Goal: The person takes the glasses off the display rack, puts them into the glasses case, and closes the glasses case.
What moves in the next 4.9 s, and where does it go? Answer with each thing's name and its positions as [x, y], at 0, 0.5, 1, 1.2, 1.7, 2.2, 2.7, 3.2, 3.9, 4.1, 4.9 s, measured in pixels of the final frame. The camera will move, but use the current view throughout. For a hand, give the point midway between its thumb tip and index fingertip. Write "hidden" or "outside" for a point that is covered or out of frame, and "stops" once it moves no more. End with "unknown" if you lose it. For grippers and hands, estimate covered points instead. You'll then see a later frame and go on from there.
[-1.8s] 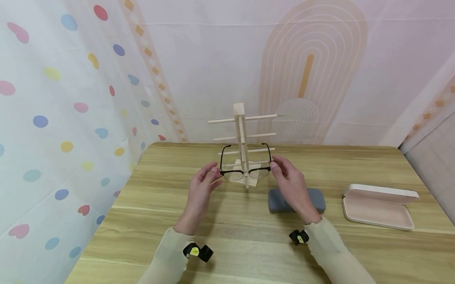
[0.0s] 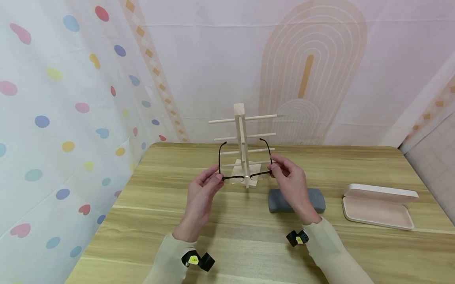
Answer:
black half-rim glasses: [247, 176] [248, 180] [249, 185] [250, 186] [252, 190] [254, 193] [256, 194] [259, 197] [265, 196] [267, 197] [277, 199]
left hand: [210, 171] [211, 175] [212, 179] [213, 181] [214, 185] [216, 190] [217, 193] [220, 195] [225, 195] [227, 195] [237, 194]
right hand: [260, 160] [262, 163] [263, 167] [264, 168] [266, 171] [268, 174] [271, 175] [276, 177] [284, 179] [287, 180] [298, 183]

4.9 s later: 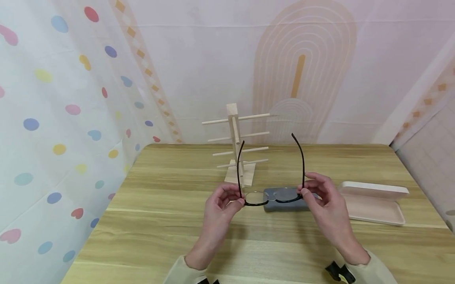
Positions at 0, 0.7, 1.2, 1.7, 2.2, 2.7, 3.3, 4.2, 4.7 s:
black half-rim glasses: [272, 198] [280, 198] stops
left hand: [231, 194] [241, 191] stops
right hand: [292, 182] [300, 185] [299, 189] [300, 193] [299, 196] [298, 196] stops

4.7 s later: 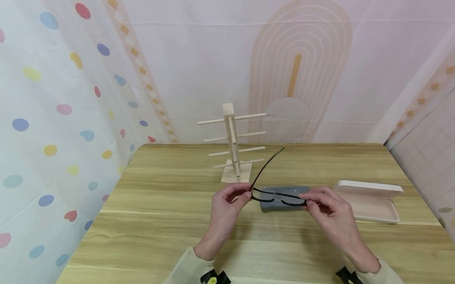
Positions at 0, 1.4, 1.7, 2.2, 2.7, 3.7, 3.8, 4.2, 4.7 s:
black half-rim glasses: [278, 197] [279, 197] [279, 198] [280, 197] [280, 197] [285, 195] [286, 195] [291, 194] [299, 195]
left hand: [241, 189] [243, 193] [243, 194] [243, 195] [244, 196] [247, 192] [248, 192] [252, 191] [260, 190]
right hand: [293, 198] [294, 197] [295, 197] [295, 196] [296, 197] [301, 196] [303, 195] [308, 194] [316, 194]

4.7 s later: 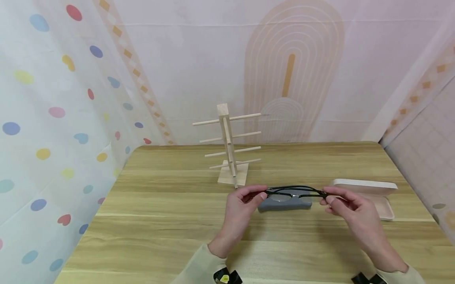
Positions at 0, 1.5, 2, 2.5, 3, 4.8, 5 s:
black half-rim glasses: [295, 194] [328, 196] [336, 197] [344, 198] [352, 199] [364, 201] [364, 202]
left hand: [256, 190] [288, 193] [296, 194] [302, 194] [310, 193] [328, 200] [328, 201]
right hand: [312, 193] [345, 192] [353, 192] [361, 193] [370, 195] unknown

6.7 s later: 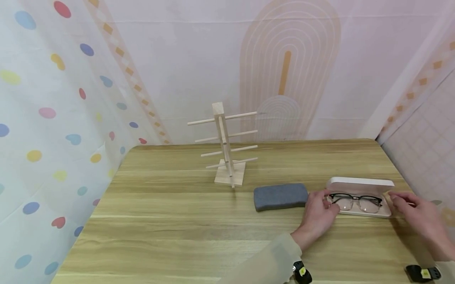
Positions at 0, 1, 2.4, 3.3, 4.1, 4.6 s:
left hand: [323, 197] [325, 178] [329, 183] [330, 193] [330, 199] [330, 201]
right hand: [380, 192] [373, 180] [365, 182] [367, 192] [371, 199] [370, 202]

